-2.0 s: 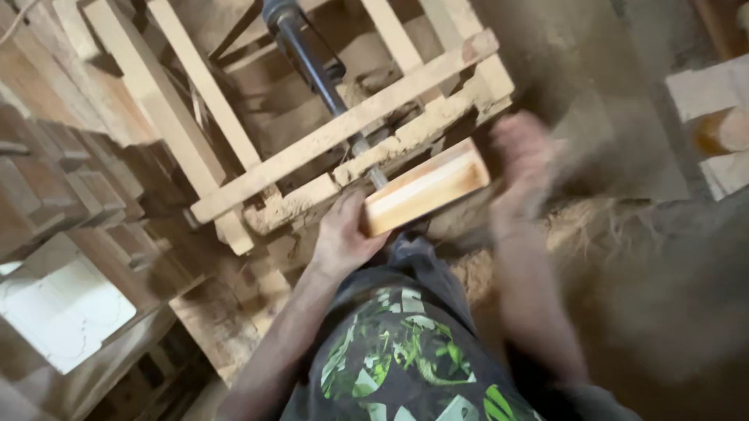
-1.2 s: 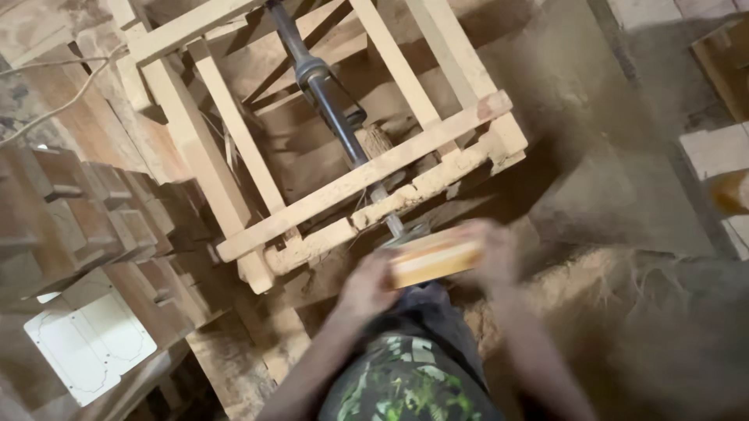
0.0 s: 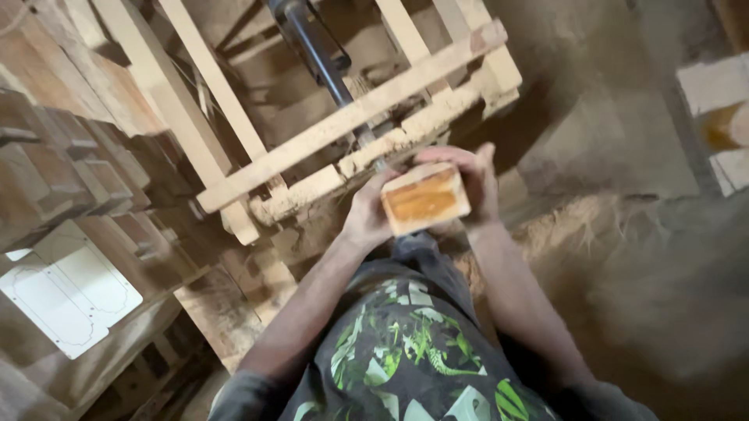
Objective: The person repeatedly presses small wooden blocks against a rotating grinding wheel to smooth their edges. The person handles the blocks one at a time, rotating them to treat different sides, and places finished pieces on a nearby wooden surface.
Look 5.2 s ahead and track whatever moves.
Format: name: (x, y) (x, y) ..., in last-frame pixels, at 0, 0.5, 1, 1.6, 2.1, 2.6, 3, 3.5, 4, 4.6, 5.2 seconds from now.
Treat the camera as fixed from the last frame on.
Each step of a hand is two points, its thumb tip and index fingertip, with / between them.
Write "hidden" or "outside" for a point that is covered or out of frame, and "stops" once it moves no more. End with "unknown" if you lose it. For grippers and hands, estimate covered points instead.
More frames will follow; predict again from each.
wooden block with white face: (425, 199) (360, 232) (409, 215) (406, 150) outside outside hidden hidden hidden hidden hidden
wooden block with white face: (49, 306) (49, 306) (49, 306) (49, 306) (49, 306) (49, 306) (49, 306) (49, 306) (107, 277) (86, 325) (256, 295)
left hand: (381, 178)/(402, 173) (334, 208)/(356, 198) (372, 194)/(392, 188) (425, 203)/(411, 171) (498, 160)/(486, 133) (357, 189)/(342, 179) (349, 199)/(340, 194) (144, 291)/(108, 318) (127, 297)/(145, 291) (93, 350)/(103, 341) (262, 307)/(197, 297)
right hand: (484, 146)/(431, 159) (390, 177)/(369, 193) (441, 176)/(416, 185) (422, 227)/(479, 154) outside outside outside (457, 182)/(453, 153) (441, 203)/(435, 177) (431, 190)/(425, 167) (420, 173)/(390, 144)

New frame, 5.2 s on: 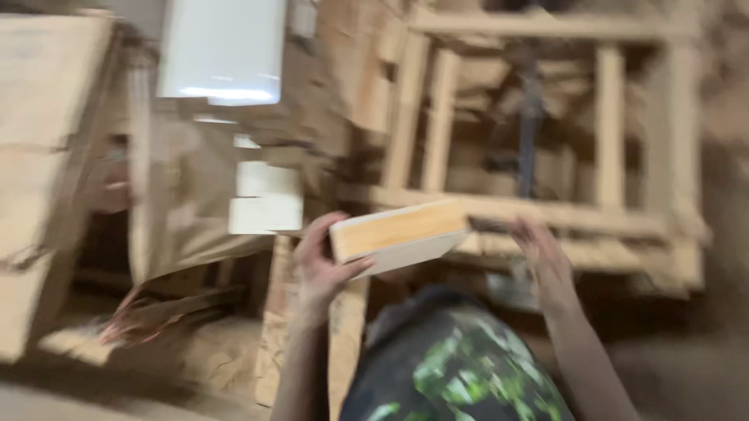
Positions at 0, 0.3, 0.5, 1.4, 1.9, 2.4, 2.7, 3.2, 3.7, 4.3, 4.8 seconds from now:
wooden block with white face: (400, 236) (568, 283) (607, 303) (497, 312) (577, 345) (577, 321) (615, 332) (518, 315) (540, 325) (623, 329) (539, 317)
left hand: (369, 260)/(339, 221) (519, 301)/(509, 248) (529, 314)/(537, 269) (448, 326)/(445, 286) (500, 338)/(517, 307) (573, 346)/(580, 268) (564, 337)/(581, 296) (496, 281)/(509, 285) (524, 334)/(535, 293) (547, 333)/(556, 294) (471, 323)/(486, 288)
right hand: (537, 255)/(522, 225) (663, 278)/(602, 262) (698, 301)/(638, 290) (527, 302)/(517, 300) (607, 342)/(598, 334) (640, 321)/(606, 320) (660, 326)/(607, 304) (571, 301)/(541, 293) (579, 309)/(542, 303) (709, 361)/(659, 328) (586, 315)/(555, 311)

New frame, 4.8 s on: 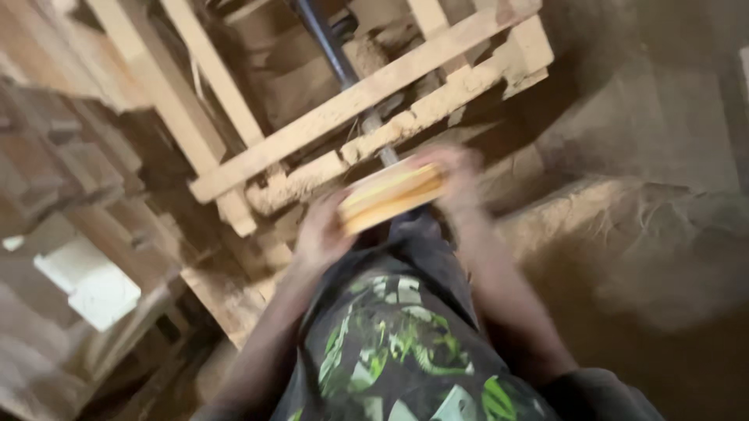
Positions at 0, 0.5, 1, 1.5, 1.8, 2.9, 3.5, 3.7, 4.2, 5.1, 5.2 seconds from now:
wooden block with white face: (392, 195) (450, 194) (368, 209) (393, 221) (443, 182) (410, 200) (428, 174) (427, 199) (634, 79) outside outside
left hand: (351, 233)/(342, 194) (392, 227)/(396, 187) (344, 243)/(327, 198) (393, 243)/(380, 175) (425, 191)/(411, 150) (397, 199)/(383, 162) (412, 209)/(392, 174) (416, 216)/(407, 169) (403, 63)/(414, 70) (349, 130)/(347, 129) (341, 137)/(340, 136)
right hand: (440, 157)/(416, 169) (507, 153)/(488, 164) (439, 150)/(399, 171) (471, 141)/(425, 153) (500, 120)/(437, 138) (456, 153)/(412, 157) (474, 178)/(501, 143) (465, 216)/(448, 183) (604, 145)/(688, 76) outside outside

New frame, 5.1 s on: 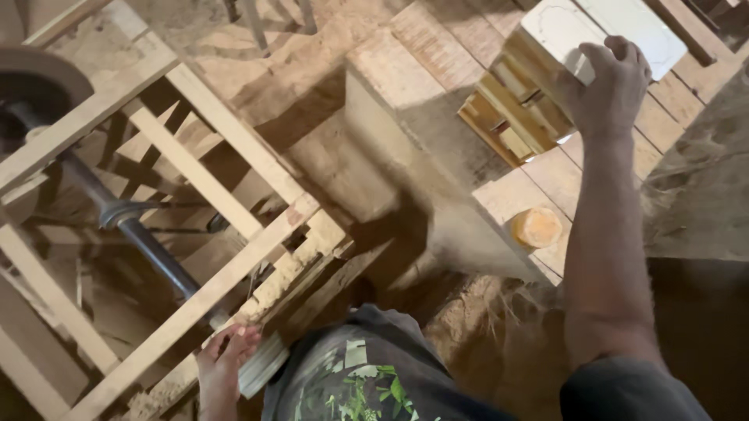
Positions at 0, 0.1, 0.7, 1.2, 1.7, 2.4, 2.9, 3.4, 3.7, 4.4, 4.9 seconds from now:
wooden block with white face: outside outside outside outside outside (264, 412) (327, 350) outside (349, 373) outside (326, 372)
left hand: (240, 330)/(242, 325) (235, 337)/(238, 333) outside outside outside (270, 418)/(237, 374) (319, 366)/(304, 332) outside (323, 397)/(318, 364) (296, 412)/(259, 365) (301, 350)/(310, 329)
right hand: (571, 77)/(582, 54) (580, 71)/(586, 51) (363, 285)/(364, 266) (317, 339)/(308, 321) (292, 344)/(290, 319) (324, 336)/(308, 297) (392, 271)/(366, 287) (304, 363)/(301, 367) (397, 304)/(392, 311) (345, 310)/(320, 335) (353, 299)/(329, 324)

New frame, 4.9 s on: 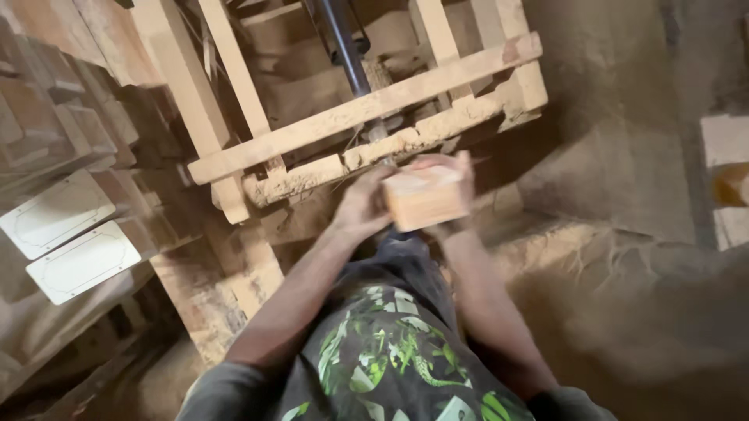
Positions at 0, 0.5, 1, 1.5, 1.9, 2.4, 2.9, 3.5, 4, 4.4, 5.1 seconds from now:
wooden block with white face: (426, 199) (434, 222) (422, 207) (447, 182) (343, 236) (425, 215) (417, 219) (432, 190) (414, 231) (382, 204) (377, 193)
left hand: (380, 183)/(389, 172) (400, 216)/(404, 193) (376, 257)/(362, 203) (397, 217)/(393, 177) (316, 266)/(303, 230) (371, 248)/(372, 209) (386, 277)/(346, 182) (408, 201)/(398, 162) (392, 239)/(392, 202) (345, 192)/(360, 187) (346, 231)/(321, 179)
right hand: (457, 153)/(420, 168) (468, 189)/(431, 195) (445, 175)/(411, 194) (540, 141)/(483, 147) (380, 197)/(370, 204) (471, 182)/(449, 189) (464, 173)/(433, 187) (469, 141)/(424, 159) (445, 192)/(415, 200) (415, 165)/(383, 179) (444, 199)/(463, 128)

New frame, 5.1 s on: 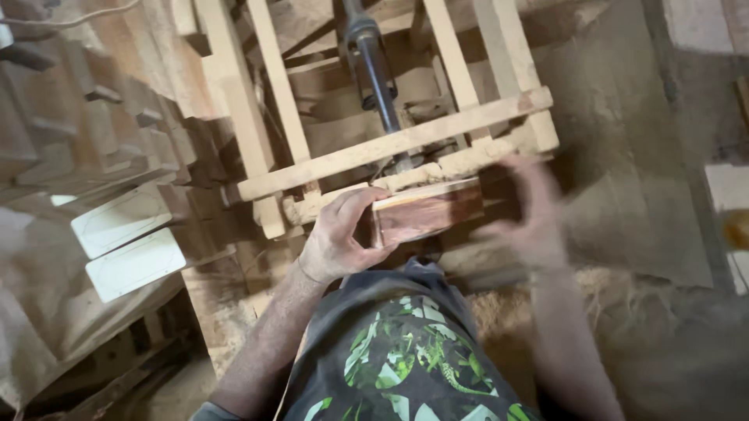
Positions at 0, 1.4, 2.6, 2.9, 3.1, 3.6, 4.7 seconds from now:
wooden block with white face: (427, 212) (449, 217) (338, 187) (305, 162) (330, 154) (483, 129) outside
left hand: (392, 243)/(381, 192) (437, 236)/(436, 195) (330, 209)/(338, 192) (302, 180)/(307, 168) (338, 183)/(347, 164) (472, 197)/(468, 157) (498, 154)/(481, 145)
right hand: (485, 227)/(510, 166) (470, 184)/(435, 187) (451, 163)/(422, 155) (490, 173)/(476, 156) (422, 218)/(452, 173) (468, 233)/(535, 156) outside

